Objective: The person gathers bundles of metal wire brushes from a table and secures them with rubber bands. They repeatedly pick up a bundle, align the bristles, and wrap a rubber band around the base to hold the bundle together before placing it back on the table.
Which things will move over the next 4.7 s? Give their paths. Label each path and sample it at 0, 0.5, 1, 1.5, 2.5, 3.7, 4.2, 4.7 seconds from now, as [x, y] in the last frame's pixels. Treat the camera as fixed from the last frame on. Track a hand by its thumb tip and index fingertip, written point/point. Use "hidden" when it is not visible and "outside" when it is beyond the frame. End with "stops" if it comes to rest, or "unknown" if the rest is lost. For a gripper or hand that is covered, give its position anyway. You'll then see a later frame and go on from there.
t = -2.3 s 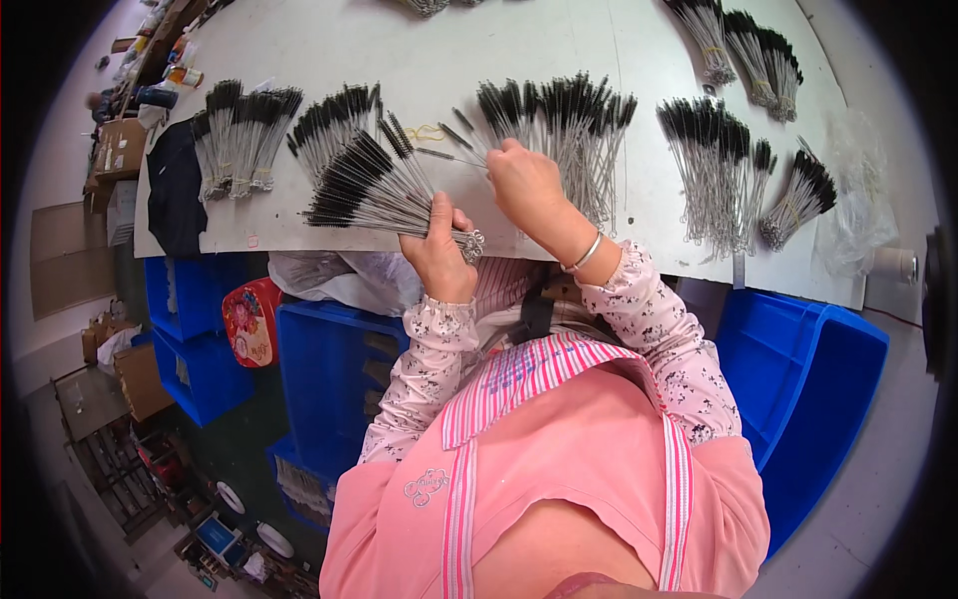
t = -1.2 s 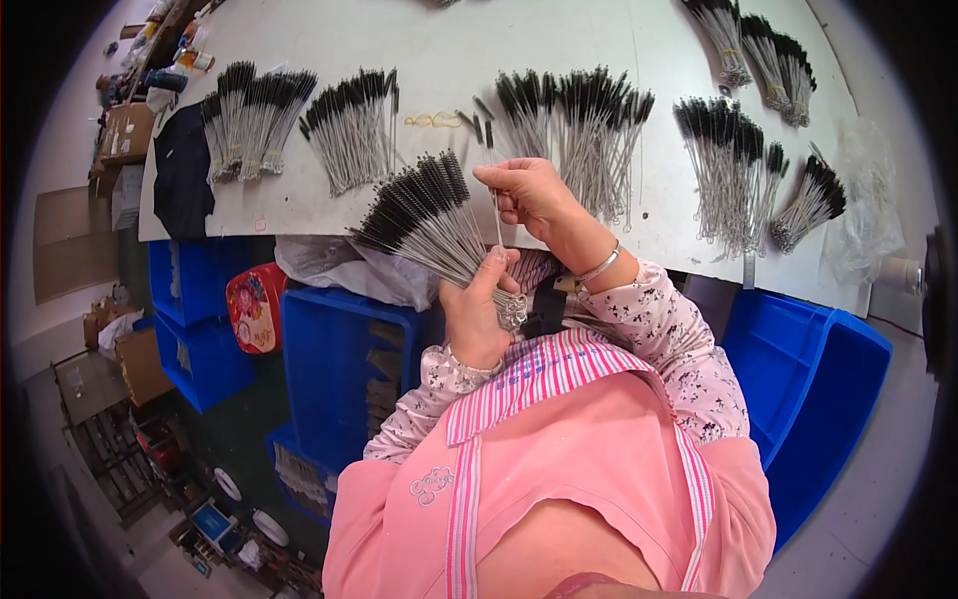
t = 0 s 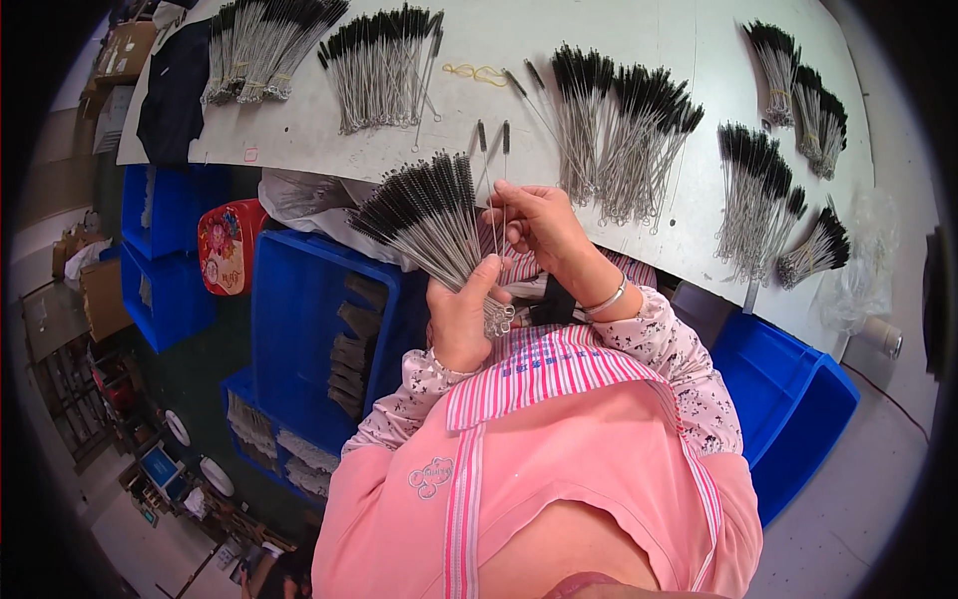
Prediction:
bundle of black-bristled wire brushes: [442, 240] [453, 243] [445, 244] [439, 246] [512, 244] [467, 154] stops
left hand: [493, 260]/[488, 252] [502, 265]/[496, 251] [489, 269]/[482, 257] [486, 274]/[475, 259] [550, 308]/[555, 297] [504, 224]/[496, 194] [515, 221]/[519, 201] [509, 220]/[499, 183]
right hand: [500, 183]/[492, 202] [500, 196]/[495, 214] [492, 219]/[487, 239] [482, 229]/[478, 244] [620, 181]/[553, 185] [564, 142]/[578, 124] [517, 156]/[513, 170] [525, 148]/[510, 159]

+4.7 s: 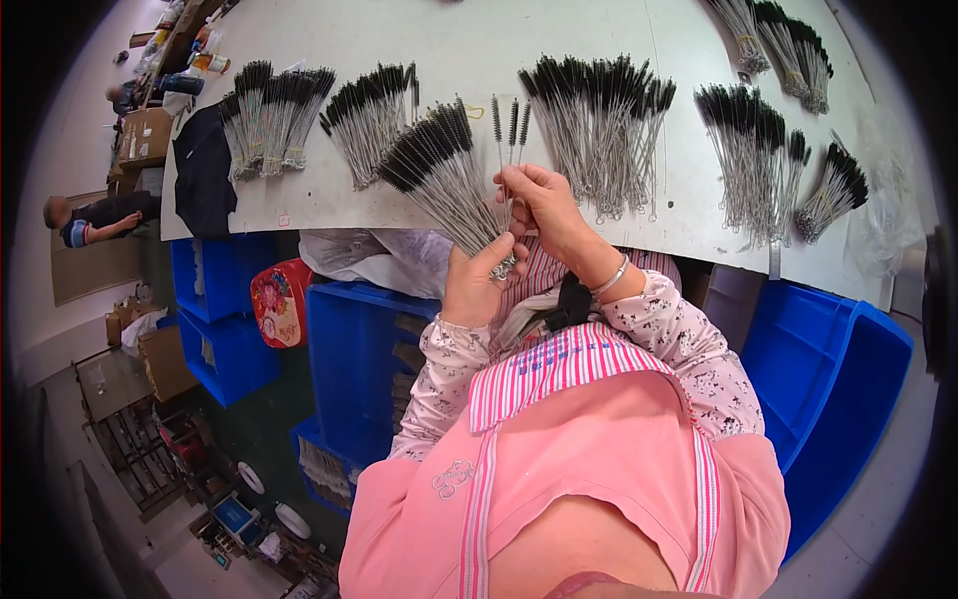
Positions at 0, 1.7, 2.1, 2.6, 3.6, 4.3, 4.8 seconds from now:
bundle of black-bristled wire brushes: [457, 187] [440, 193] [448, 203] [471, 208] stops
left hand: [507, 237]/[495, 206] [506, 238]/[492, 215] [506, 235]/[499, 217] [511, 232]/[521, 217] [510, 241]/[513, 229] [506, 241]/[508, 232] [501, 240]/[501, 225]
right hand: [506, 169]/[498, 182] [495, 170]/[496, 179] [506, 168]/[506, 178] [509, 177]/[513, 189] [501, 169]/[497, 187] [488, 180]/[494, 188] [488, 177]/[485, 184]

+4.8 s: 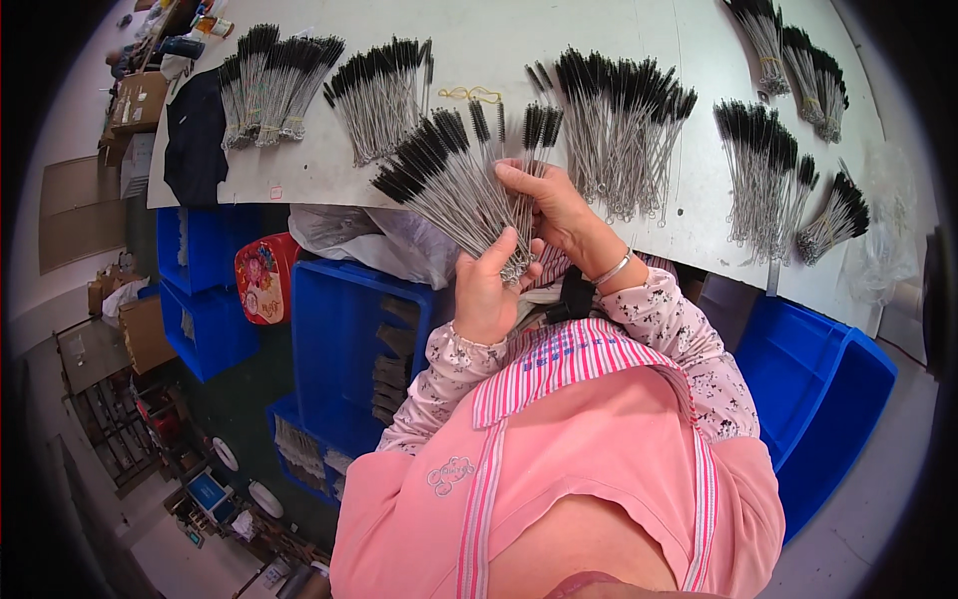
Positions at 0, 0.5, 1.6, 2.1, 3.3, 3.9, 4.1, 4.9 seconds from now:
bundle of black-bristled wire brushes: [476, 190] [480, 188] [486, 188] [486, 180] [496, 181] [530, 205] [599, 173] [598, 102]
large pile of loose wire brushes: [621, 129] [621, 129] [621, 129] [621, 129] [621, 129] [621, 129] [621, 129] [597, 122]
left hand: [510, 232]/[510, 217] [516, 237]/[511, 220] [508, 235]/[507, 224] [525, 235]/[516, 214] [525, 241]/[511, 203] [546, 282]/[561, 271] [561, 247]/[568, 242] [599, 93]/[596, 110]
right hand: [501, 166]/[496, 172] [514, 165]/[500, 172] [515, 172]/[501, 176] [501, 181]/[492, 172] [526, 176]/[498, 178] [529, 201]/[484, 194] [567, 181]/[559, 164] [597, 111]/[616, 116]

